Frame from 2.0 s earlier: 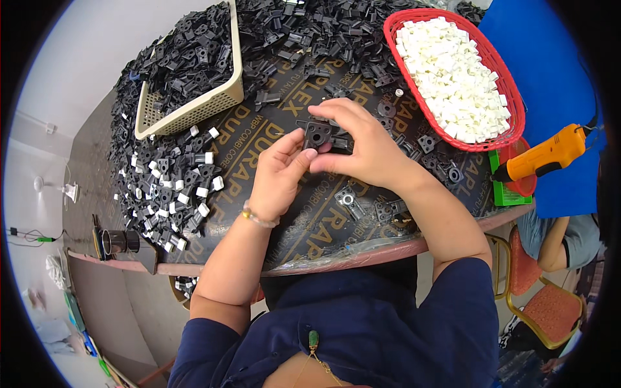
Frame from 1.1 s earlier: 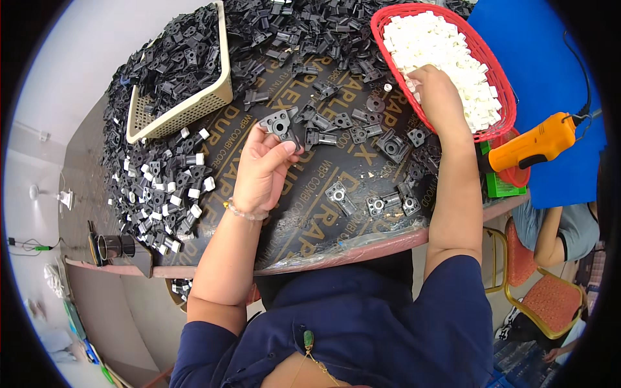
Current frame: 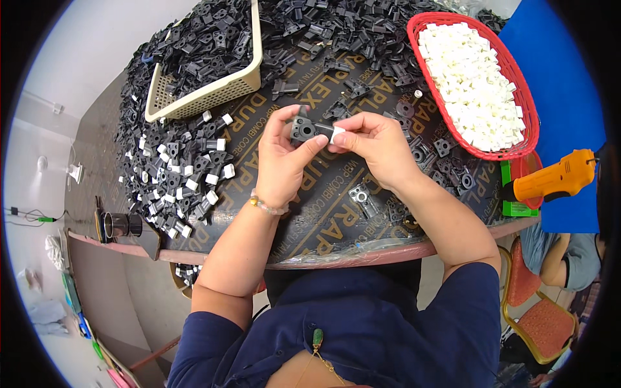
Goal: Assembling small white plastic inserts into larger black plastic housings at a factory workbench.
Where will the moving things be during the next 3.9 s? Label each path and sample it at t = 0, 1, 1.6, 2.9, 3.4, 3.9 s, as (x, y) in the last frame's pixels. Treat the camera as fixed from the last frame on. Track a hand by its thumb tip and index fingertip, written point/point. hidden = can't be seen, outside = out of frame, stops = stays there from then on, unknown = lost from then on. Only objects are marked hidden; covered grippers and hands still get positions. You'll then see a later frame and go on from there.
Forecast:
black plastic housing: hidden hidden (311, 122) (330, 132) (338, 133) (328, 122)
left hand: (321, 136)/(298, 106) (262, 114)/(284, 107) (316, 125)/(306, 100) (317, 133)/(325, 121) (331, 148)/(331, 134) (321, 135)/(324, 128)
right hand: (338, 136)/(335, 129) (201, 132)/(209, 119) (333, 131)/(319, 102) (341, 143)/(338, 113) (345, 134)/(343, 123) (439, 82)/(440, 76)

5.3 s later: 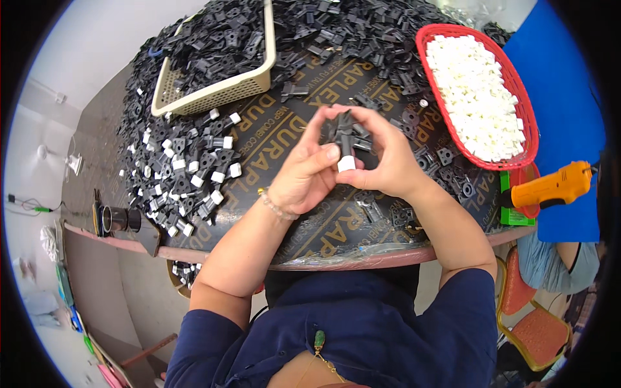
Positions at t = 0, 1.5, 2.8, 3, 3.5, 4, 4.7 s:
black plastic housing: hidden (329, 140) (324, 130) (343, 139) (345, 141) (348, 140) (337, 129)
black housing half with metal nut: hidden (399, 127) (360, 126) hidden hidden hidden hidden
left hand: (335, 147)/(332, 109) (314, 128)/(345, 131) (322, 134)/(323, 117) (326, 137)/(334, 125) (333, 141)/(345, 132) (345, 154)/(349, 139) (334, 143)/(335, 138)
right hand: (341, 176)/(341, 110) (400, 144)/(398, 123) (372, 132)/(368, 112) (361, 141)/(353, 118) (363, 144)/(353, 122) (360, 144)/(355, 119) (452, 99)/(461, 93)

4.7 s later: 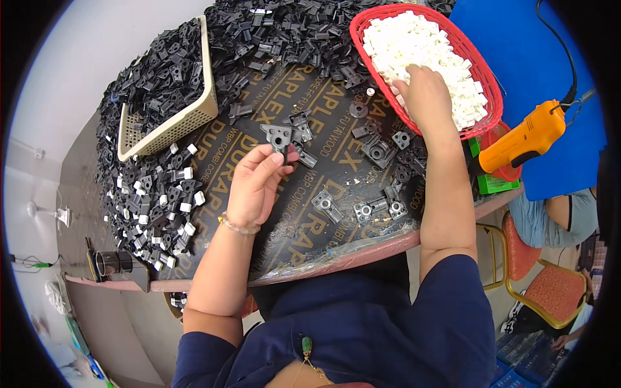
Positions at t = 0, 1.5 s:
left hand: (278, 155)/(280, 149) (240, 143)/(272, 128)
right hand: (396, 79)/(405, 70) (271, 182)/(261, 119)

